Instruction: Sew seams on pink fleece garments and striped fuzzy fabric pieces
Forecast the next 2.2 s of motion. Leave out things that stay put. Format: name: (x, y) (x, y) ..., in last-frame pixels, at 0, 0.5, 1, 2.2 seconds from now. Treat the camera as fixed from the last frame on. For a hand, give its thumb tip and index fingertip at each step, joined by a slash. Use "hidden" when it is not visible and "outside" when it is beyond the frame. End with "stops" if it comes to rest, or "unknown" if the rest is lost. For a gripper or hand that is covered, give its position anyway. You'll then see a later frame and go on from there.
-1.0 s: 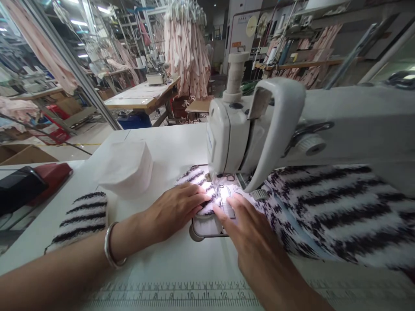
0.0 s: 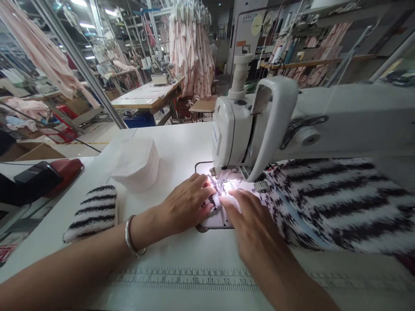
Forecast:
small striped fuzzy fabric piece: (210, 199) (212, 203) (217, 201) (205, 182)
left hand: (211, 202)/(217, 194) (209, 210)/(217, 205) (215, 210)/(221, 200) (218, 204)/(224, 201)
right hand: (244, 217)/(218, 199) (253, 215)/(222, 200) (250, 219)/(224, 201) (239, 215)/(222, 198)

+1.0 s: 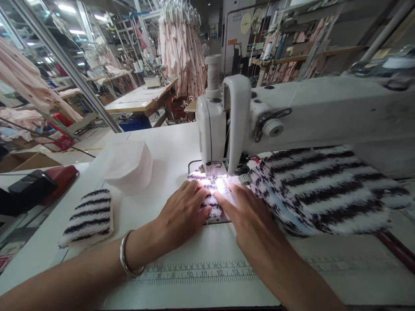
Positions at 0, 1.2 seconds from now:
small striped fuzzy fabric piece: (209, 197) (197, 180)
right hand: (240, 212)/(215, 197) (231, 210)/(214, 195)

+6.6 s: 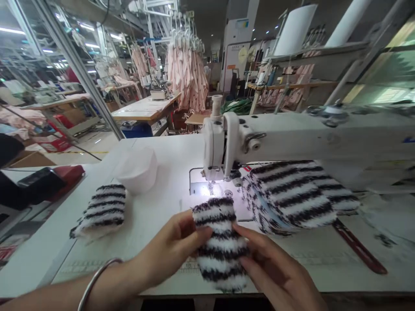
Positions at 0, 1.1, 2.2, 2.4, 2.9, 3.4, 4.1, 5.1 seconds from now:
small striped fuzzy fabric piece: (219, 243) (200, 223) (204, 218) (205, 213) (205, 209) (203, 210) (202, 194) (195, 188)
left hand: (217, 224)/(220, 228) (197, 198)/(195, 199) (200, 211)/(212, 201) (200, 206)/(212, 197) (199, 208)/(204, 207) (199, 219)/(200, 220) (200, 205)/(210, 208) (198, 192)/(204, 195)
right hand: (239, 242)/(229, 221) (214, 228)/(208, 212) (220, 222)/(209, 205) (222, 217)/(210, 200) (232, 216)/(215, 206) (228, 220)/(213, 217) (227, 236)/(206, 214) (224, 221)/(205, 201)

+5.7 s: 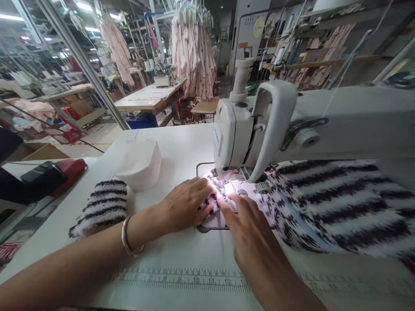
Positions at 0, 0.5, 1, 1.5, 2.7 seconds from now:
small striped fuzzy fabric piece: (209, 199) (214, 204) (213, 200) (211, 196) (203, 172)
left hand: (210, 203)/(215, 197) (214, 210)/(220, 204) (220, 222)/(221, 214) (220, 227)/(224, 228) (208, 192)/(214, 188)
right hand: (248, 222)/(219, 201) (251, 216)/(221, 199) (280, 254)/(238, 218) (257, 255)/(226, 221) (247, 241)/(222, 214)

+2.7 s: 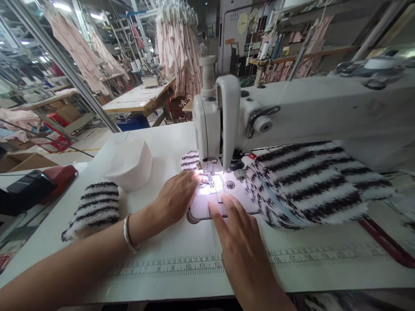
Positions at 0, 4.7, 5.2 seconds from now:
small striped fuzzy fabric piece: (192, 167) (173, 233) (173, 233)
bobbin wound with thread: hidden (395, 59) (369, 61)
right hand: (234, 227)/(211, 204) outside (368, 57)/(399, 63)

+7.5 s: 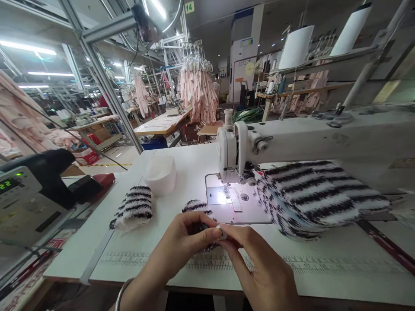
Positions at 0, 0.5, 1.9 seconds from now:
metal bobbin case: (221, 234) (217, 249) (224, 283)
bobbin wound with thread: (224, 235) (218, 249) (224, 280)
empty metal bobbin: (203, 222) (193, 215) (193, 215)
left hand: (223, 229)/(218, 233) (218, 242)/(225, 234) (213, 275)/(213, 268)
right hand: (225, 241)/(218, 227) (224, 251)/(213, 242) (232, 289)/(227, 291)

